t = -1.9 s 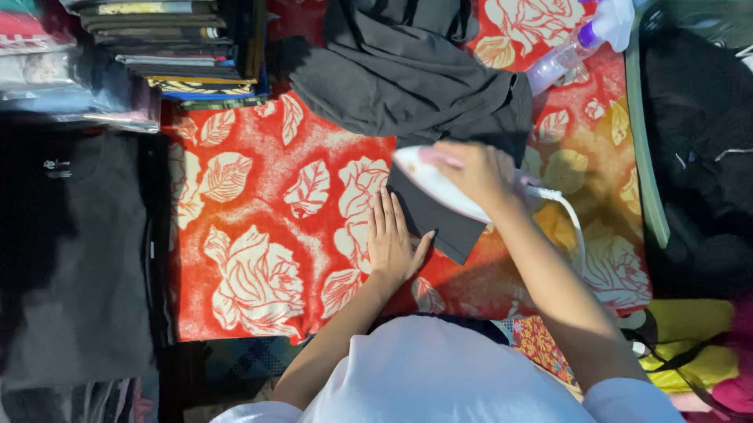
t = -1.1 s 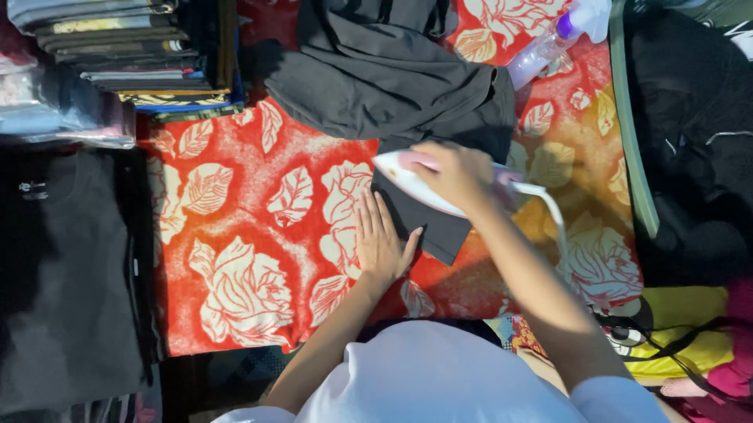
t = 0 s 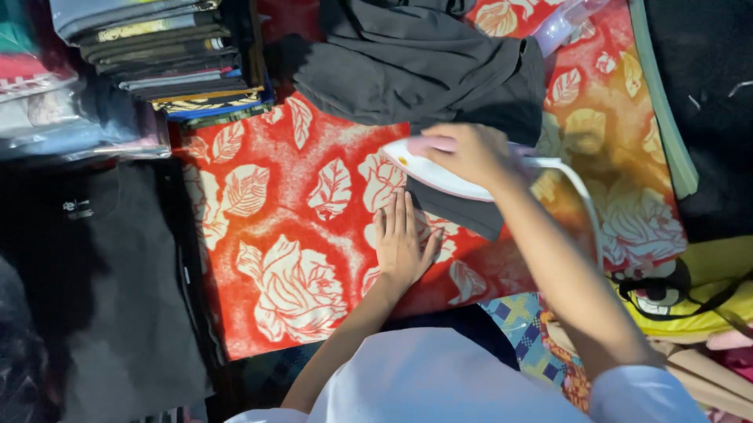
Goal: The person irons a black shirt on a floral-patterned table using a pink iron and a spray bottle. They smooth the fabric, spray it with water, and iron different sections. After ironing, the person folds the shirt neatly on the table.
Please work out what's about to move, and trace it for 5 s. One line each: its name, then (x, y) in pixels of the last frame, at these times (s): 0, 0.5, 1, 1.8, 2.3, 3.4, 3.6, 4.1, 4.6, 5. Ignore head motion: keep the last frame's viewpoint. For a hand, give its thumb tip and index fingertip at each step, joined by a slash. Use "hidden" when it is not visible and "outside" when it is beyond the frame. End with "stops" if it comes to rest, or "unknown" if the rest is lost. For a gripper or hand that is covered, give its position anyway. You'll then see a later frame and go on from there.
pink and white iron: (456, 167) (477, 174) (461, 156) (505, 200) (508, 176) (447, 150) (487, 149) (491, 211) (597, 175) (640, 165)
left hand: (442, 233)/(408, 193) (440, 236)/(408, 196) (438, 233)/(406, 194) (424, 225)/(405, 191) (416, 227)/(401, 193) (431, 229)/(418, 194) (428, 229)/(416, 196) (416, 221)/(396, 189) (392, 206)/(376, 171) (400, 137)/(395, 97)
right hand: (430, 157)/(430, 136) (449, 161)/(450, 141) (426, 136)/(429, 120) (473, 199)/(490, 177) (476, 148)/(511, 156) (414, 124)/(441, 129) (468, 121)/(494, 130) (472, 188)/(500, 205) (597, 127)/(625, 141) (661, 110)/(681, 131)

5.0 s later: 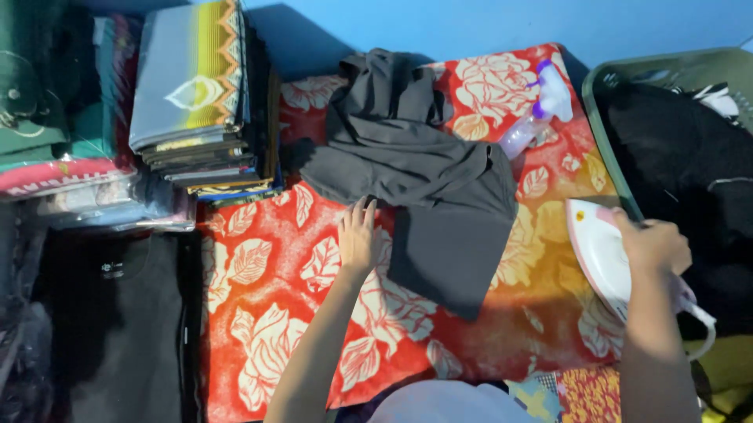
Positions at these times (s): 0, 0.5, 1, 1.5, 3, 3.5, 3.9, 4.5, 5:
pink and white iron: (624, 258) (559, 278) stops
black shirt: (412, 170) (427, 167) (416, 169) (414, 180) (447, 196) (436, 202) (437, 193) (448, 127) (417, 167)
purple spray bottle: (532, 121) (547, 122) (608, 134) (544, 179) stops
left hand: (379, 231)/(373, 199) (371, 202)/(368, 201) (322, 228)/(322, 233) (283, 214)/(290, 208) (391, 305)/(392, 295) (360, 299)/(356, 272) (357, 302)/(358, 266) (395, 85)/(396, 24) (374, 271)/(386, 238)
right hand: (617, 212)/(643, 230) (523, 130)/(543, 125) (556, 150)/(594, 140) (491, 141)/(489, 147) (421, 304)/(428, 302) (439, 339)/(432, 323) (426, 361)/(443, 371) (554, 80)/(549, 86) (483, 279)/(462, 258)

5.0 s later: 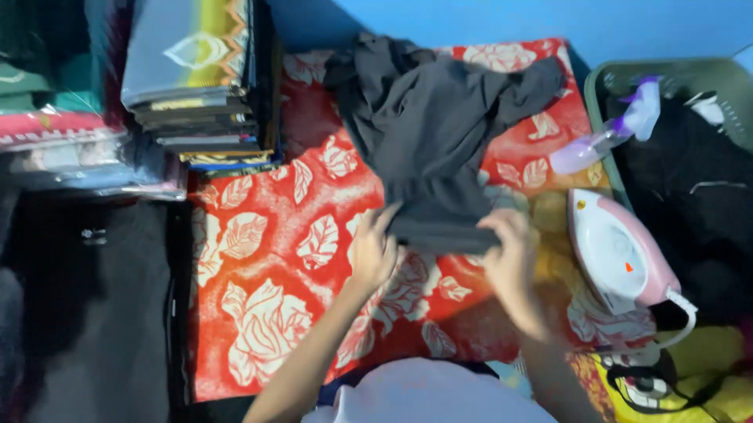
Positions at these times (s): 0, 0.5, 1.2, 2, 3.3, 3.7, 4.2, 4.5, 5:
black shirt: (433, 135) (419, 159) (425, 152) (419, 166) (422, 159) (422, 155) (421, 163) (425, 158) (425, 158)
left hand: (388, 239)/(400, 205) (373, 288)/(371, 263) (378, 201)/(361, 195) (404, 260)/(369, 229) (395, 238)/(366, 224) (386, 232)/(370, 236) (435, 272)/(430, 235) (422, 263)/(420, 232) (464, 266)/(459, 228)
right hand: (497, 249)/(478, 227) (424, 314)/(431, 295) (474, 186)/(486, 196) (442, 282)/(459, 254) (392, 278)/(398, 240) (452, 242)/(461, 229) (467, 224)/(479, 227) (431, 280)/(443, 249) (450, 328)/(448, 293)

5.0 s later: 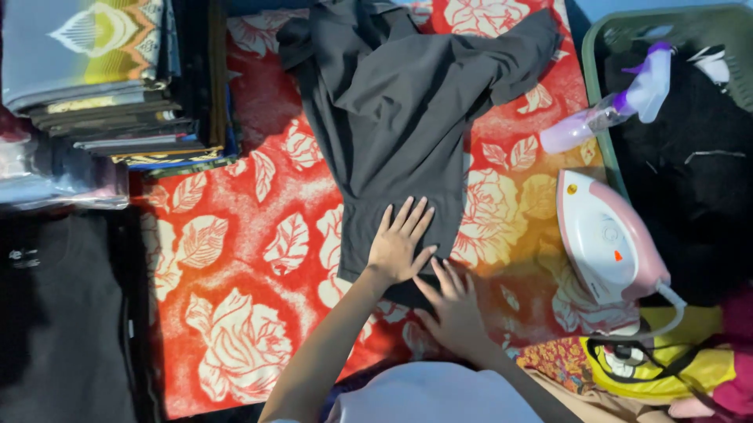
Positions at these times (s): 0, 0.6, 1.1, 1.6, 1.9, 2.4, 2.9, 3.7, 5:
pink and white iron: (609, 237) (609, 237) (609, 237) (609, 237) (609, 237) (609, 237) (592, 233) (420, 240) (422, 219)
purple spray bottle: (606, 115) (580, 125) (463, 334) (458, 359) (484, 329) (583, 135) (550, 141) stops
left hand: (433, 250)/(430, 208) (454, 267)/(423, 223) (323, 290)/(287, 269) (318, 286)/(287, 263) (324, 286)/(292, 264) (409, 273)/(372, 241) (396, 274)/(360, 244) (361, 293)/(343, 252) (343, 287)/(319, 253)
right hand: (417, 314)/(416, 277) (579, 88)/(610, 75) (443, 335)/(443, 315) (438, 350)/(439, 326) (468, 307)/(469, 288) (580, 119)/(630, 102) (603, 210)/(618, 213) (385, 234)/(386, 215) (383, 190)/(408, 197)

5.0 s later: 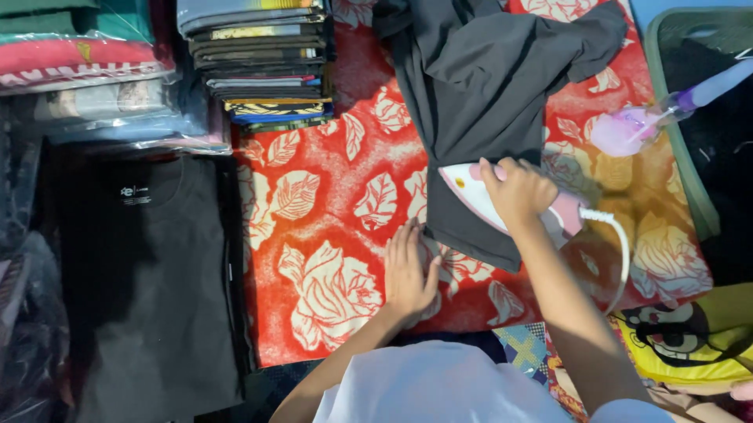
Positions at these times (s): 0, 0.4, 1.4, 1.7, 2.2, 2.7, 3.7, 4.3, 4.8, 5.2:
pink and white iron: (512, 200) (509, 223) (468, 215) (522, 210) (475, 196) (522, 195) (519, 198) (492, 199) (486, 203) (489, 220)
left hand: (441, 258)/(418, 225) (414, 245)/(396, 221) (408, 248)/(390, 220) (426, 256)/(421, 225) (428, 256)/(425, 229) (428, 257)/(425, 228) (425, 262)/(423, 230) (424, 260)/(421, 227) (422, 258)/(418, 229) (420, 258)/(417, 232)
right hand: (483, 167)/(506, 175) (477, 197)/(502, 204) (426, 192)/(452, 193) (490, 189)/(520, 190) (433, 172)/(464, 173) (492, 168)/(516, 172) (488, 163)/(516, 171) (455, 171)/(482, 178) (447, 178)/(475, 180) (450, 202)/(476, 205)

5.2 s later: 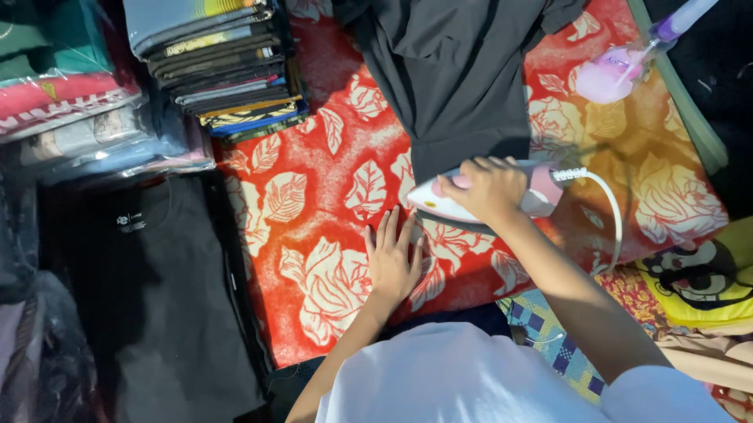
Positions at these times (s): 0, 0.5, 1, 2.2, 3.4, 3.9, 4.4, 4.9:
pink and white iron: (485, 192) (508, 217) (498, 228) (510, 222) (469, 185) (484, 180) (480, 168) (491, 175)
left hand: (422, 241)/(414, 216) (410, 234)/(402, 216) (411, 233)/(405, 217) (409, 235)/(401, 217) (436, 245)/(431, 215) stops
right hand: (442, 180)/(469, 179) (470, 205)/(486, 195) (455, 224)/(477, 214) (465, 229)/(481, 214) (422, 161)/(448, 158) (440, 171)/(463, 165) (438, 145)/(469, 144) (449, 170)/(479, 156)

